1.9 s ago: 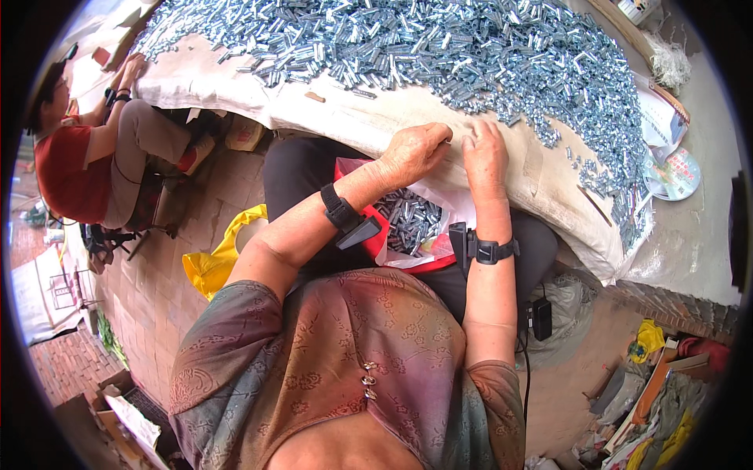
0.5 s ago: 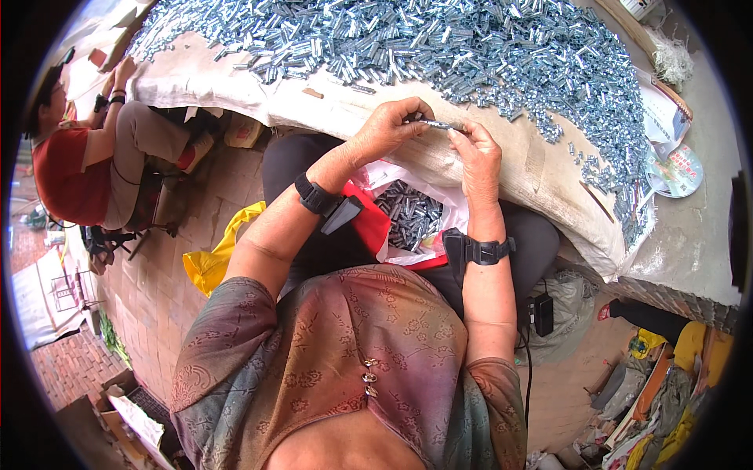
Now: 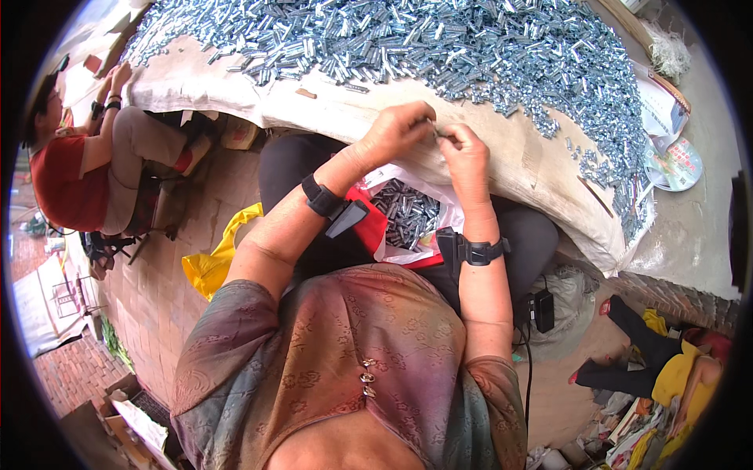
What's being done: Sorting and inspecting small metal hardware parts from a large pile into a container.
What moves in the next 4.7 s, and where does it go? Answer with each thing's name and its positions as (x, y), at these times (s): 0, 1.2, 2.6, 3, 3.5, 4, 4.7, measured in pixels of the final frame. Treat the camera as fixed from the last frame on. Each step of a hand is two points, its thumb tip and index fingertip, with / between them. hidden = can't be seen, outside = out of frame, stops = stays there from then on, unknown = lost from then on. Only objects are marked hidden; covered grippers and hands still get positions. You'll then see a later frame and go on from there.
silver metal sleeve: hidden hidden hidden (417, 112) (423, 116) (429, 123) hidden
left hand: (431, 123)/(432, 117) (427, 85)/(428, 74) (437, 142)/(438, 134) (415, 106)/(417, 104) (412, 108)/(414, 104) (418, 120)/(420, 114) (427, 159)/(428, 156)
right hand: (438, 143)/(441, 134) (472, 114)/(474, 104) (456, 133)/(456, 120) (457, 103)/(453, 93) (432, 125)/(433, 120) (439, 130)/(437, 127) (471, 125)/(472, 116)

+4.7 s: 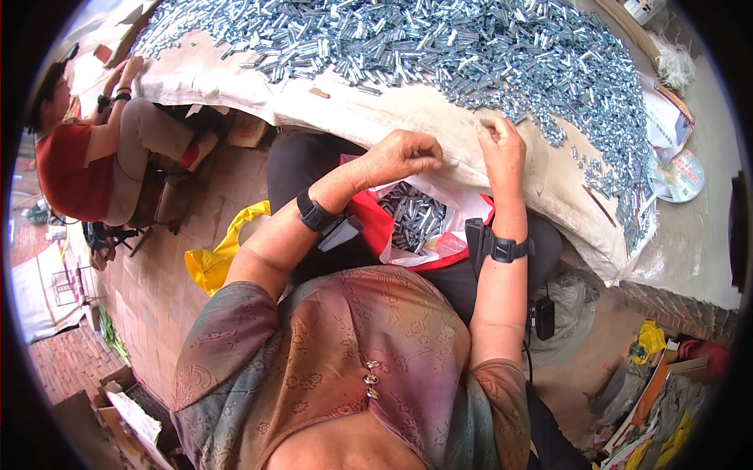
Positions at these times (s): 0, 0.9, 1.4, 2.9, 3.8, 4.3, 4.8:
silver metal sleeve: hidden hidden (430, 108) (443, 130) hidden hidden hidden
silver metal sleeve: hidden hidden hidden hidden hidden (424, 103) (431, 122)
small silver cone nut: hidden (485, 114) (487, 129) (464, 136) hidden hidden hidden
small silver cone nut: hidden hidden hidden hidden hidden (469, 122) (454, 127)
left hand: (436, 163)/(437, 160) (402, 85)/(404, 82) (422, 112)/(426, 106) (440, 135)/(442, 128) (406, 79)/(417, 74) (419, 98)/(420, 95) (427, 129)/(433, 120)
right hand: (479, 131)/(481, 122) (487, 120)/(488, 110) (488, 135)/(488, 129) (461, 140)/(459, 134) (459, 106)/(457, 101) (470, 129)/(470, 124) (455, 133)/(457, 127)

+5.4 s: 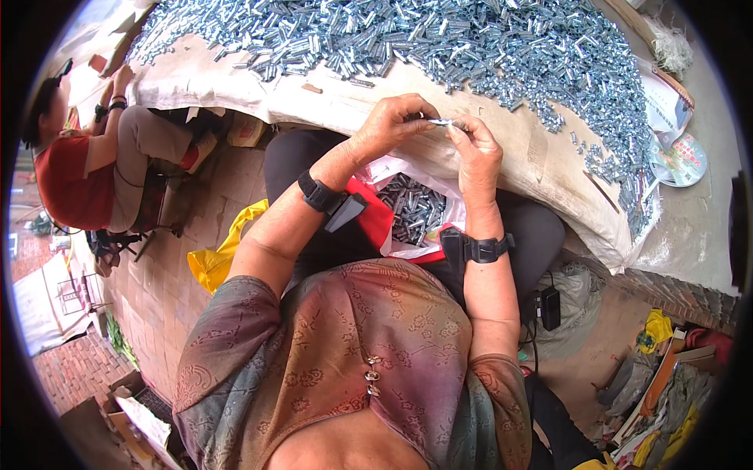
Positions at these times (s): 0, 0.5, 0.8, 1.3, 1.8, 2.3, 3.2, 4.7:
silver metal sleeve: (438, 122) (484, 124) (460, 193) hidden hidden hidden hidden hidden
small silver cone nut: hidden hidden hidden hidden hidden (481, 99) (451, 118) hidden
left hand: (430, 125)/(434, 120) (472, 129)/(477, 120) (450, 195)/(461, 189) (414, 64)/(422, 59) (409, 68)/(419, 64) (411, 84)/(414, 76) (424, 124)/(429, 114) (429, 115)/(427, 104)
right hand: (451, 130)/(452, 121) (517, 137)/(504, 124) (511, 122)/(509, 115) (490, 101)/(491, 88) (487, 103)/(488, 97) (483, 104)/(484, 98) (455, 123)/(457, 115) (500, 107)/(501, 102)

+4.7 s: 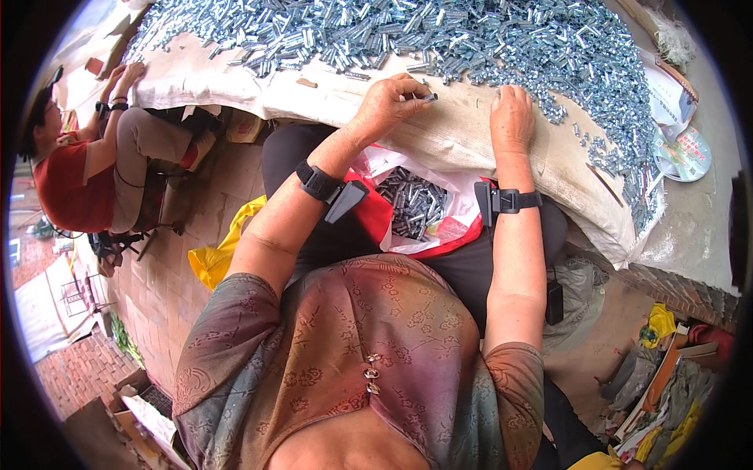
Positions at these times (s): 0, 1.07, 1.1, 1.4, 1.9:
left hand: (427, 107)/(425, 96) (419, 92)/(420, 91) (420, 92)/(421, 92) (422, 96)/(422, 95) (436, 118)/(438, 109)
right hand: (500, 97)/(501, 93) (439, 116)/(444, 101) (439, 116)/(444, 100) (441, 115)/(445, 106) (454, 109)/(455, 94)

